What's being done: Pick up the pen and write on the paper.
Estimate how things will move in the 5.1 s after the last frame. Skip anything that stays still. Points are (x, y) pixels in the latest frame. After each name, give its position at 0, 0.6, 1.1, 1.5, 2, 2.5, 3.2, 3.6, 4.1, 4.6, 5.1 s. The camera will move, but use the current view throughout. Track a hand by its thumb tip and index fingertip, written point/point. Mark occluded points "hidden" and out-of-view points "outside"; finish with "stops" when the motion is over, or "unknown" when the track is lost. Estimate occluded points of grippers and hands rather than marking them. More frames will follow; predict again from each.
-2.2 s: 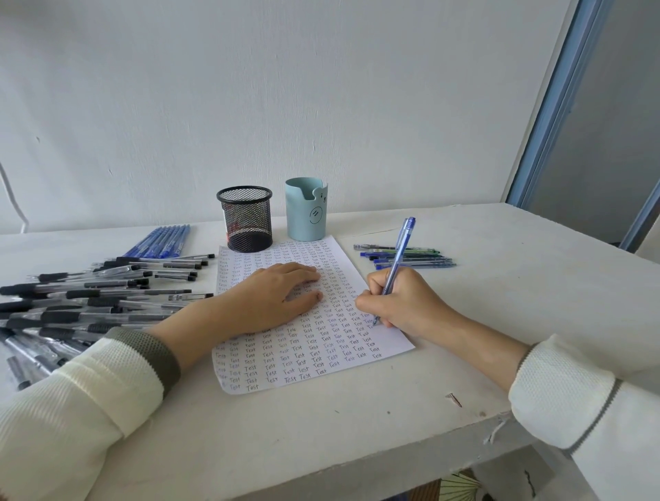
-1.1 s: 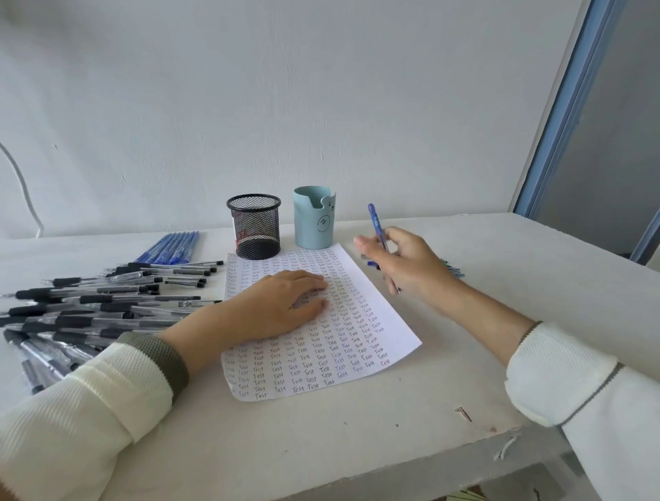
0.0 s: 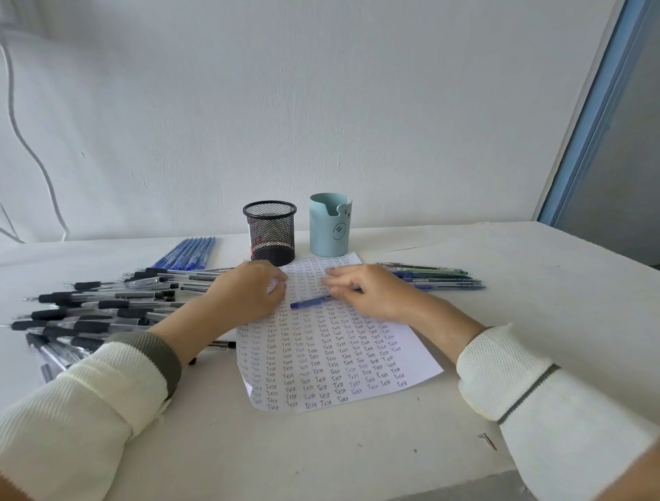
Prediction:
blue ballpoint pen: (322, 300) (320, 238) (219, 244) (218, 246) (216, 249) stops
silver and clear pen: (410, 267) (396, 265) (383, 243) (377, 247) (364, 257) (373, 272) (430, 308) (441, 300) stops
clear pen cap: (387, 264) (386, 265) (365, 238) (357, 243) (341, 255) (316, 305) stops
left hand: (286, 278)/(289, 272) (291, 252)/(295, 248) (204, 248)/(206, 260) (215, 254)/(203, 264) (232, 235)/(231, 233) (294, 281)/(302, 278) (320, 285)/(320, 280) (320, 291)/(319, 283) stops
right hand: (333, 290)/(321, 279) (410, 258)/(407, 274) (382, 241)/(379, 241) (374, 246)/(369, 244) (356, 258)/(344, 245) (361, 274)/(347, 261) (382, 299)/(373, 301) (392, 325)/(425, 331) stops

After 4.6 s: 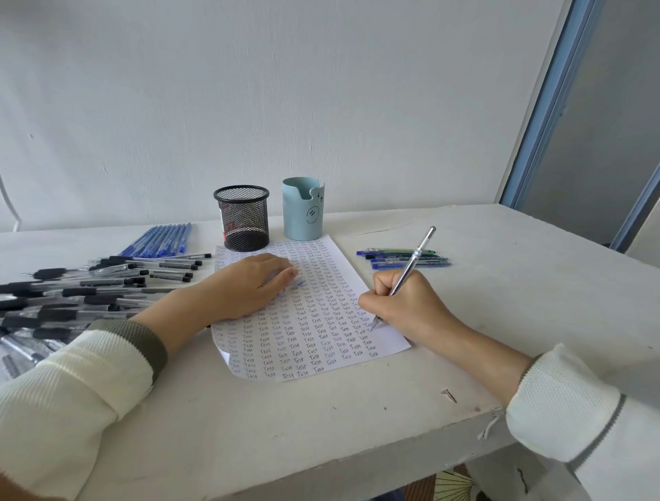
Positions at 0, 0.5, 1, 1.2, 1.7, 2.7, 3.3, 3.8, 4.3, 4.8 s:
silver and clear pen: (407, 271) (407, 270) (406, 270) (412, 268) (346, 240) (298, 284) (339, 248) (306, 282) (276, 233) (193, 218)
clear pen cap: (293, 284) (293, 284) (293, 284) (293, 284) (293, 284) (277, 291) (320, 254) (279, 284) (243, 211) hidden
light green pen with white end: (402, 251) (402, 251) (402, 251) (402, 251) (402, 251) (402, 251) (402, 251) (402, 251) (382, 233) (361, 214)
left hand: (295, 273)/(293, 267) (295, 272)/(293, 266) (294, 273)/(294, 267) (292, 269)/(293, 267) (267, 267)/(276, 258) (268, 267)/(277, 257) (290, 273)/(279, 257) (279, 261)/(281, 254) (262, 226)/(262, 220) (199, 208)/(185, 195)
right hand: (365, 301)/(395, 303) (367, 300)/(399, 303) (369, 300)/(399, 300) (371, 290)/(397, 297) (353, 212)/(334, 204) (308, 279)/(284, 277) (302, 260)/(325, 249) (323, 256)/(313, 259) (392, 241)/(383, 249) (353, 216)/(347, 216)

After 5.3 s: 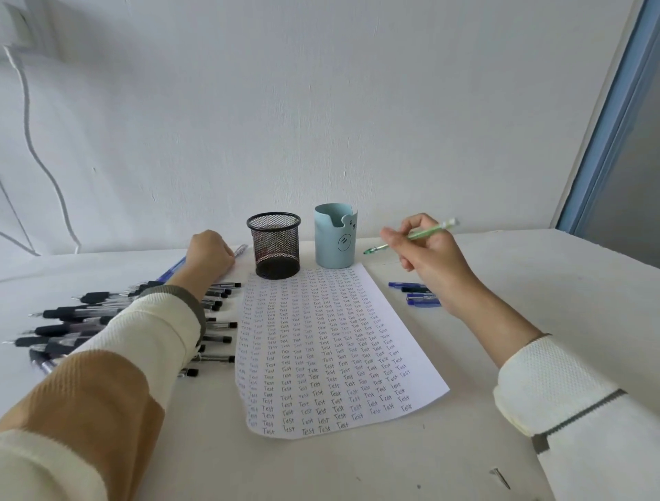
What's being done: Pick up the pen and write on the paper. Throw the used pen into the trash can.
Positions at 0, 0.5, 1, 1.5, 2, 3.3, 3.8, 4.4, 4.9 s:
silver and clear pen: (235, 254) (228, 260) (220, 267) stops
light green pen with white end: (412, 236) (420, 256) (439, 318) (432, 322) (433, 322) (605, 374) outside outside hidden
left hand: (225, 257)/(226, 261) (238, 224)/(236, 216) (339, 314)/(341, 303) (338, 315)/(341, 304) (336, 316)/(339, 305) (461, 359)/(473, 356) outside outside outside
right hand: (385, 229)/(400, 237) (370, 255)/(375, 267) (391, 340)/(431, 350) (389, 353)/(427, 358) (390, 356)/(428, 359) (501, 320)/(519, 354) outside outside outside

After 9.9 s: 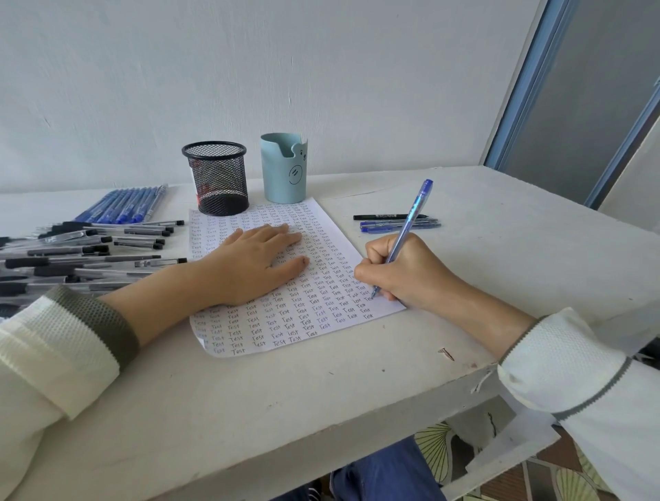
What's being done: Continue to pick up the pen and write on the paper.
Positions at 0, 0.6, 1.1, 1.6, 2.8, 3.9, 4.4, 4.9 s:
blue ballpoint pen: (403, 236) (385, 202) (340, 179) (317, 195) (170, 177) (183, 201) stops
dark green pen: (389, 217) (389, 217) (389, 217) hidden (353, 164) (412, 234) (411, 243) (409, 245)
left hand: (310, 260)/(303, 233) (307, 261)/(303, 232) (306, 260)/(297, 229) (262, 229)/(261, 228) (163, 188)/(157, 196) (326, 265)/(334, 249) stops
right hand: (360, 272)/(393, 274) (381, 185)/(356, 185) (348, 183)/(325, 172) (317, 196)/(300, 200) (351, 162)/(340, 160) (343, 261)/(386, 270) (354, 272)/(393, 278) (356, 276)/(393, 280)

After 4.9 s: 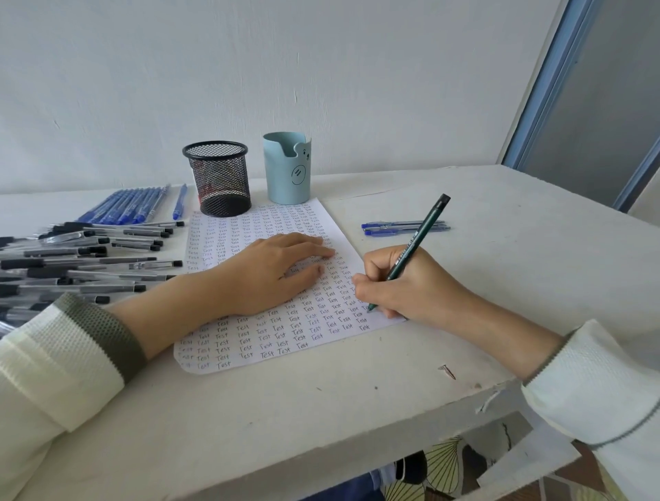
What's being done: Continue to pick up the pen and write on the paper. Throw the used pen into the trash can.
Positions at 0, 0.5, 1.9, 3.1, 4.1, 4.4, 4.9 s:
dark green pen: (410, 250) (412, 248) (444, 252) outside hidden hidden hidden
left hand: (321, 266)/(335, 251) (321, 267)/(334, 251) (314, 269)/(327, 258) outside outside (565, 484)/(571, 488) (523, 323)/(535, 340)
right hand: (353, 282)/(390, 288) (360, 284)/(395, 284) (422, 237)/(382, 235) outside outside (591, 489)/(578, 469) (540, 267)/(518, 241)

